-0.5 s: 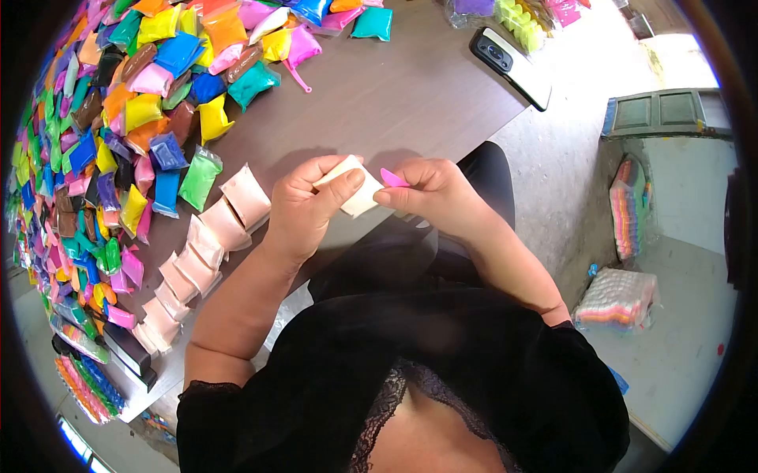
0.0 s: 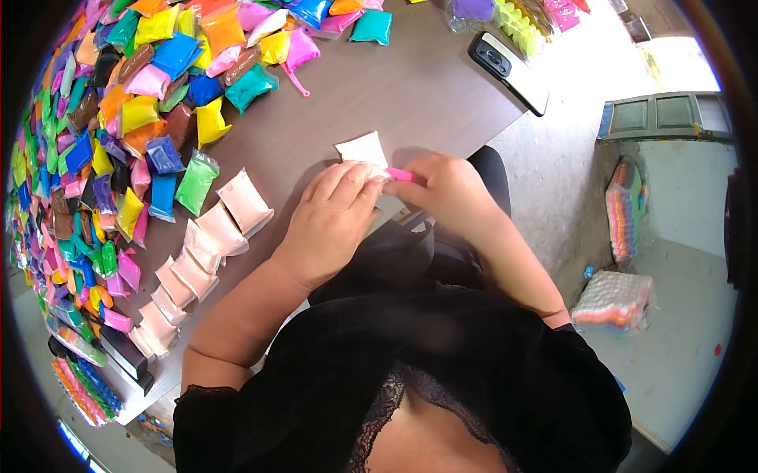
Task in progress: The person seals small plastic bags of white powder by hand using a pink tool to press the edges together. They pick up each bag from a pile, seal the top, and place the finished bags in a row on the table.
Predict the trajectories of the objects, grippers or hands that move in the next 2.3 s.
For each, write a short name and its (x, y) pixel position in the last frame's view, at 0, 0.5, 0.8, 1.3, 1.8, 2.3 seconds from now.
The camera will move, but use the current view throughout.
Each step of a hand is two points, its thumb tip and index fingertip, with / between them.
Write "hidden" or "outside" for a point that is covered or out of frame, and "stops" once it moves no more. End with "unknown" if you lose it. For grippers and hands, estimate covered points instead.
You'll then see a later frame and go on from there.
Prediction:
small pink plastic tool: (405, 176) (370, 138) (378, 127) (384, 121) (377, 133) (395, 111)
left hand: (372, 216)/(380, 179) (377, 216)/(379, 164) (376, 217)/(378, 164) (376, 218)/(378, 167) (375, 216)/(378, 167) (358, 207)/(373, 178)
right hand: (392, 183)/(415, 185) (381, 143)/(379, 139) (394, 140)/(397, 137) (398, 124)/(403, 126) (392, 135)/(393, 134) (401, 120)/(403, 114)

